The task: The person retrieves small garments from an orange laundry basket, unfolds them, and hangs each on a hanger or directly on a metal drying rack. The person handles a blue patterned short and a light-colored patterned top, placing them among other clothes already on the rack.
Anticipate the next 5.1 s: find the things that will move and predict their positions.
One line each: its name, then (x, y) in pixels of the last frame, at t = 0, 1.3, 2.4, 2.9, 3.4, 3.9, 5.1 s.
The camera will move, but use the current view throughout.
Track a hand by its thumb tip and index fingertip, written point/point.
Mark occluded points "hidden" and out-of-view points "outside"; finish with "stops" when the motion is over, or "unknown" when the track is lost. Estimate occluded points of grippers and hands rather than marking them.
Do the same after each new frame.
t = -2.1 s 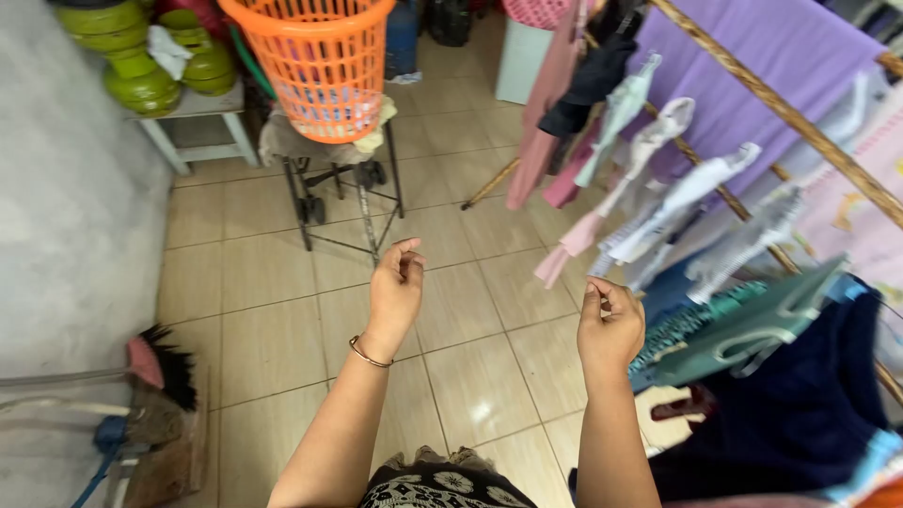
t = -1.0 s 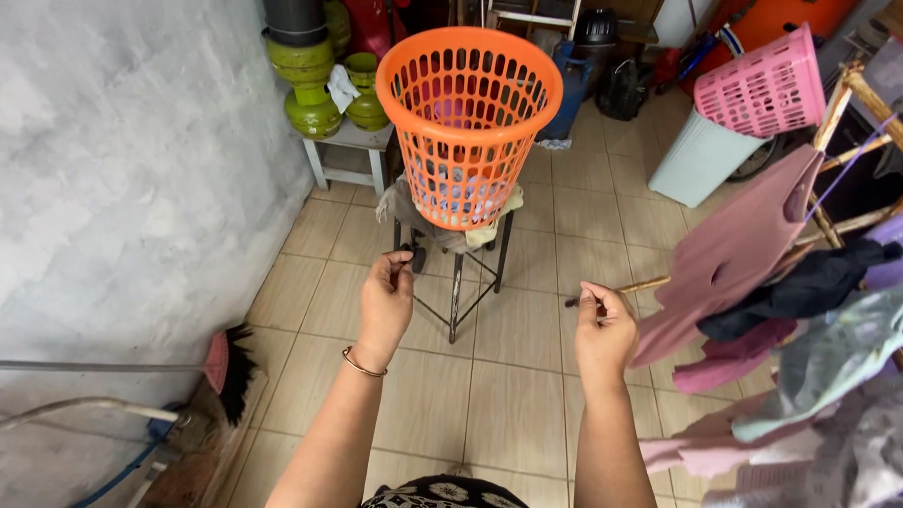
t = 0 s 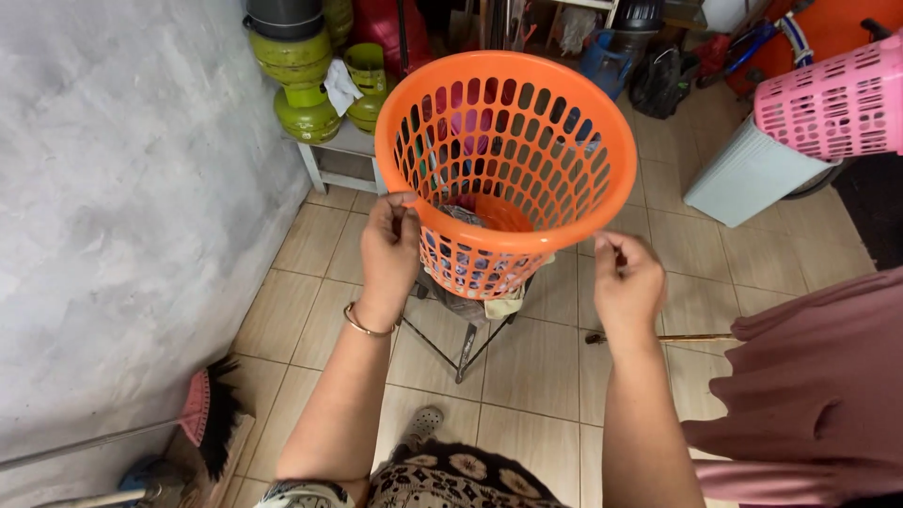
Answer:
orange laundry basket: (501, 172) (508, 183) (502, 236) (497, 236) (491, 194) (462, 185) (466, 156)
blue patterned shorts: hidden (417, 152) (432, 235) (470, 199) (531, 209) (600, 175) (609, 300)
left hand: (407, 215)/(414, 200) (409, 157)/(406, 92) (399, 207)/(417, 156) (402, 209)/(420, 156) (391, 193)/(385, 137) (370, 200)/(355, 188) (601, 276)/(617, 241)
right hand: (607, 241)/(595, 233) (511, 182)/(512, 182) (426, 265)/(423, 258) (499, 195)/(506, 181) (576, 203)/(585, 187) (700, 218)/(723, 176) (621, 300)/(630, 270)

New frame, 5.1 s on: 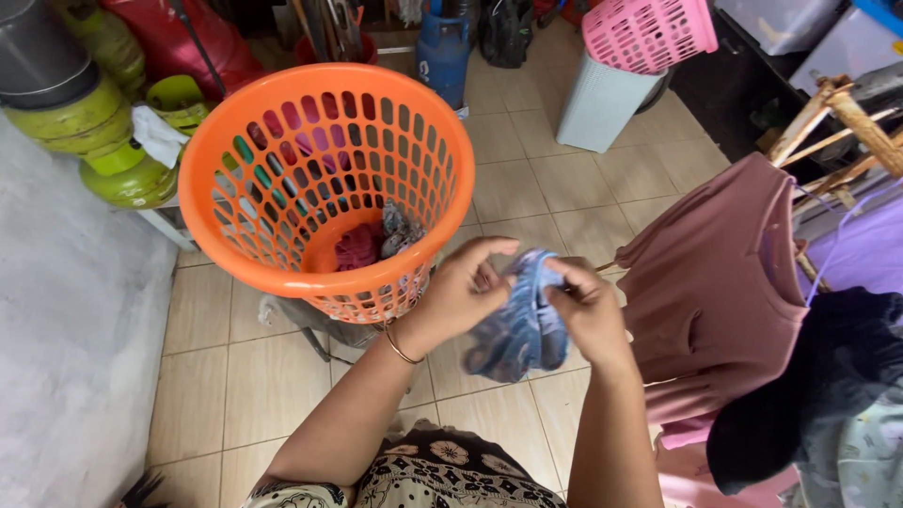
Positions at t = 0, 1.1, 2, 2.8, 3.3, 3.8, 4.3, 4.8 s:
blue patterned shorts: (519, 322) (581, 189) (597, 340) (634, 494) outside outside outside outside
left hand: (511, 282)/(518, 243) (498, 193)/(518, 192) (568, 294)/(577, 293) (625, 388)/(641, 399) outside outside outside outside
right hand: (540, 294)/(540, 263) (630, 252)/(656, 243) (624, 429)/(639, 411) outside outside outside outside outside

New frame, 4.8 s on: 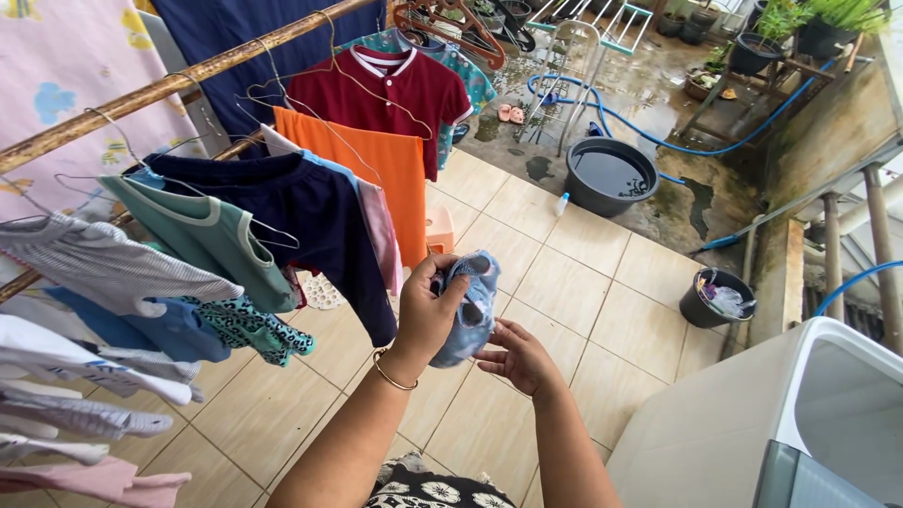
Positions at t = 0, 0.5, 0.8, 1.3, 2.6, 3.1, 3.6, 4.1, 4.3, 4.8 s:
blue patterned shorts: (468, 308) (501, 284) (513, 240) (503, 195) (542, 123) (522, 125) (518, 132) (496, 137) (481, 129) (453, 134)
left hand: (467, 274)/(463, 264) (506, 236)/(503, 227) (501, 190)/(499, 183) (504, 123)/(503, 118) (513, 106)/(508, 108) (498, 84)/(492, 87) (484, 95)/(481, 97) (458, 106)/(462, 97) (451, 111)/(451, 102) (445, 104)/(441, 98)
right hand: (492, 322)/(486, 320) (508, 308)/(508, 307) (549, 258)/(546, 261) (538, 218)/(536, 223) (571, 111)/(565, 94) (555, 121)/(552, 114) (561, 122)/(549, 112) (524, 127)/(518, 120) (503, 113)/(501, 106) (487, 43)/(487, 34)

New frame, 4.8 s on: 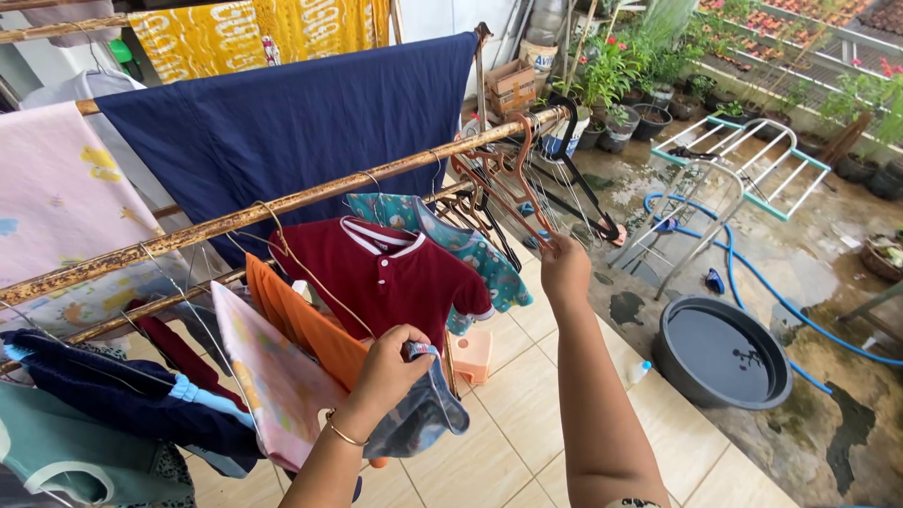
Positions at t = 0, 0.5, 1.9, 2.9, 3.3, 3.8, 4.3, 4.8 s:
blue patterned shorts: (423, 409) (449, 376) (466, 390) (504, 415) (511, 411) (526, 433) (515, 444) (516, 424)
orange-brown plastic hanger: (511, 195) (510, 187) (585, 362) (589, 396) (571, 388) (584, 408) (604, 408) (587, 389)
left hand: (429, 357)/(429, 344) (439, 353)/(432, 349) (472, 315)/(467, 308) (515, 326)/(516, 317) (541, 349)/(541, 343) (544, 384)/(542, 373) (547, 383)/(538, 371) (522, 376)/(517, 363)
right hand: (543, 250)/(548, 235) (546, 225)/(544, 226) (682, 470)/(680, 456) (661, 507)/(657, 488) (632, 490)/(629, 473) (651, 498)/(647, 486) (595, 464)/(600, 459) (591, 460)/(594, 450)

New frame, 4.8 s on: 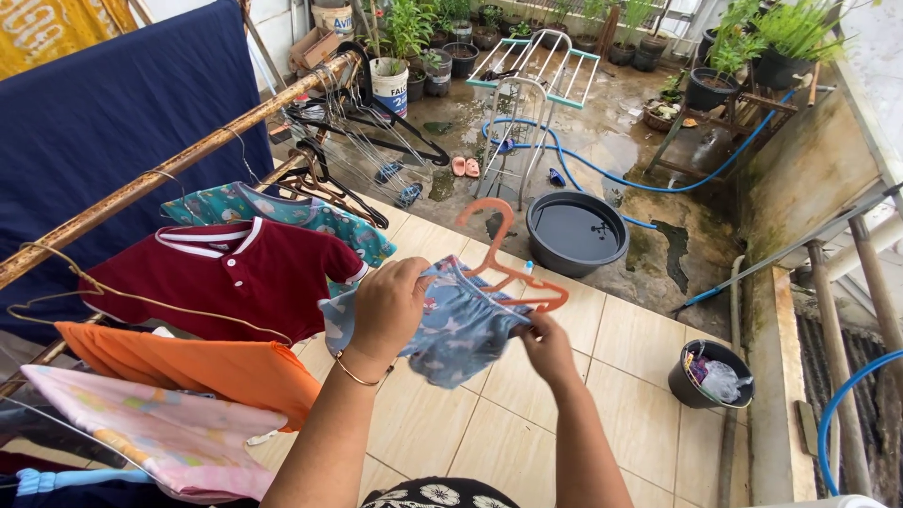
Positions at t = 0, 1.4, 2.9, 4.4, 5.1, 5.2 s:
blue patterned shorts: (449, 325) (463, 292) (444, 261) (342, 157) (330, 173) (330, 173)
orange-brown plastic hanger: (494, 279) (508, 240) (441, 204) (312, 119) (289, 122) (289, 122)
left hand: (434, 274)/(426, 268) (379, 292)/(363, 262) (328, 295)/(321, 279) (212, 334)/(199, 325) (63, 448)/(45, 436) (16, 504)/outside
right hand: (516, 328)/(516, 320) (569, 273)/(568, 263) (504, 238)/(503, 233) (373, 194)/(363, 172) (243, 263)/(217, 254) (203, 291)/(173, 287)

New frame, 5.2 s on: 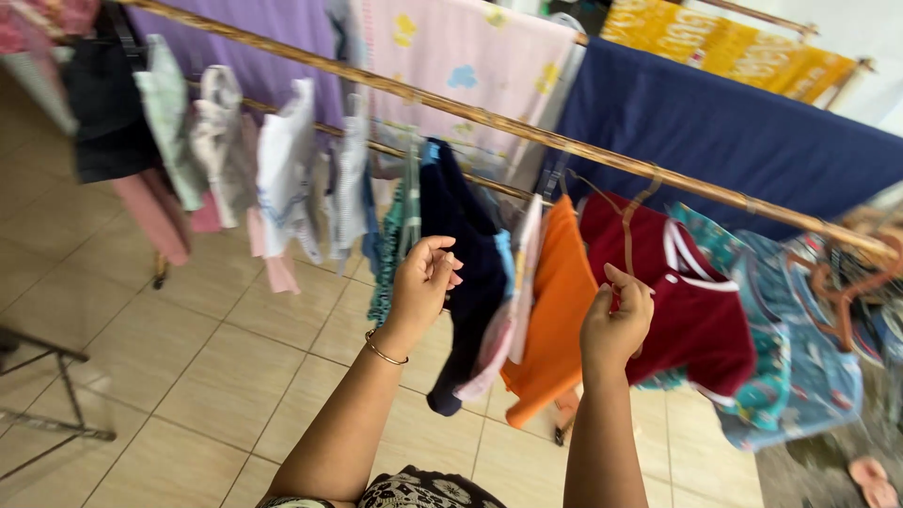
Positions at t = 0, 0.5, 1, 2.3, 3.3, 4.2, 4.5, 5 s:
left hand: (449, 256)/(452, 244) (238, 267)/(239, 256) outside outside outside outside outside outside
right hand: (609, 289)/(607, 270) (441, 255)/(424, 244) (260, 258)/(234, 249) outside outside outside outside outside

